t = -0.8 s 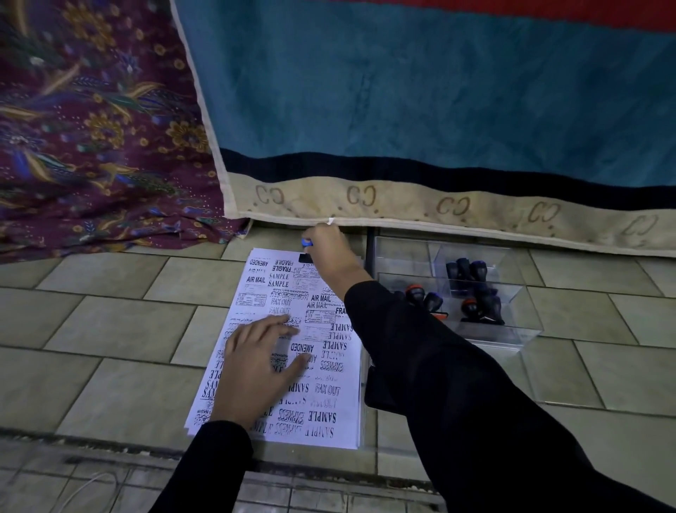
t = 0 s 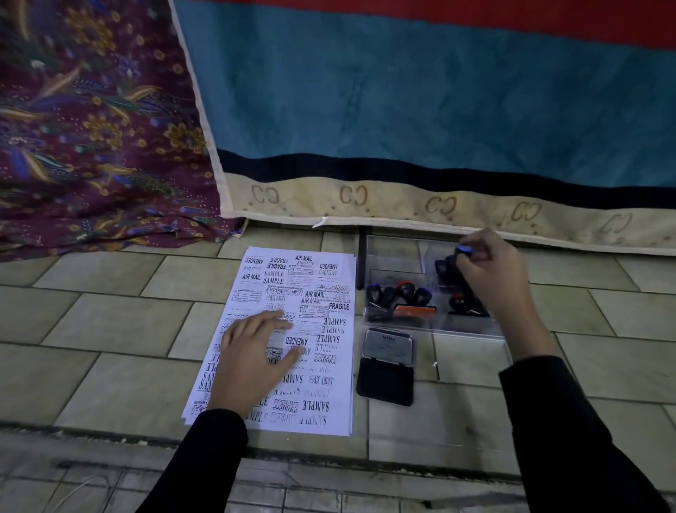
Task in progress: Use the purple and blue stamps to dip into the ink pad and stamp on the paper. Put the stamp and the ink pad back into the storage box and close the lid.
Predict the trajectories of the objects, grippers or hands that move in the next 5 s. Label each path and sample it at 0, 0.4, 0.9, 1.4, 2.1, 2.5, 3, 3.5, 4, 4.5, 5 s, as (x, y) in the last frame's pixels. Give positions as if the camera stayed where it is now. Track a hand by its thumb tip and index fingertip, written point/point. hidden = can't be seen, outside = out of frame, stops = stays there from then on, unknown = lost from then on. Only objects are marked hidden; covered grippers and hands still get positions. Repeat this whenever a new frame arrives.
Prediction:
black rubber stamp with blue top: (463, 257) (491, 292) (494, 299) (497, 305) stops
Artline ink pad with white lid: (386, 379) (386, 379) (386, 379) (387, 379) (388, 382) (387, 382) (391, 377) (399, 250) (390, 265) (395, 268) (395, 268)
left hand: (301, 347)/(293, 324) (302, 348)/(294, 325) (300, 349)/(294, 331) (301, 358)/(295, 324) (363, 359)/(362, 330) (377, 391)/(374, 355) (334, 348)/(330, 328) (332, 350)/(329, 332) (333, 349)/(330, 332) (332, 344)/(331, 328) (364, 361)/(361, 365)
right hand: (460, 257)/(458, 244) (492, 286)/(493, 277) (496, 290)/(492, 280) (417, 339)/(417, 341) (413, 365)/(414, 360) (414, 398)/(404, 387) (392, 395)/(384, 355) (397, 259)/(402, 246) (398, 275)/(394, 266) (413, 251)/(407, 246) (515, 378)/(531, 368)

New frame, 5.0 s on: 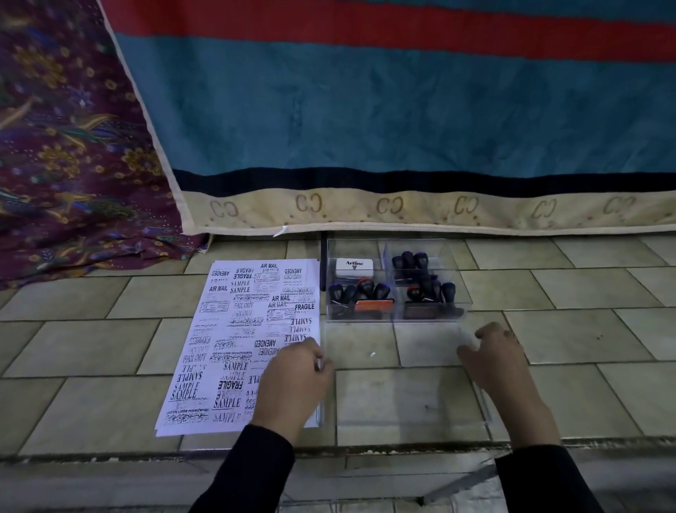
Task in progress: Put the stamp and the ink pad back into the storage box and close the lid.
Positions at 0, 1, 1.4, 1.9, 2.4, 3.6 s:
black rubber stamp with blue top: (448, 293) (448, 293) (448, 293) (448, 293) (448, 293) (456, 307)
Artline ink pad with white lid: (354, 268) (354, 268) (354, 268) (354, 268) (354, 268) (356, 281)
clear plastic box lid: (407, 381) (390, 259) (392, 265) (396, 267) (397, 268) (398, 284)
clear plastic storage box: (393, 281) (393, 281) (393, 281) (393, 281) (393, 281) (398, 300)
left hand: (327, 355)/(325, 359) (320, 262)/(317, 252) (328, 271)/(322, 262) (331, 270)/(325, 262) (334, 272)/(328, 266) (333, 298)/(329, 284)
right hand: (467, 355)/(481, 345) (456, 254)/(455, 249) (451, 261)/(451, 257) (459, 263)/(453, 259) (457, 264)/(452, 271) (463, 283)/(456, 292)

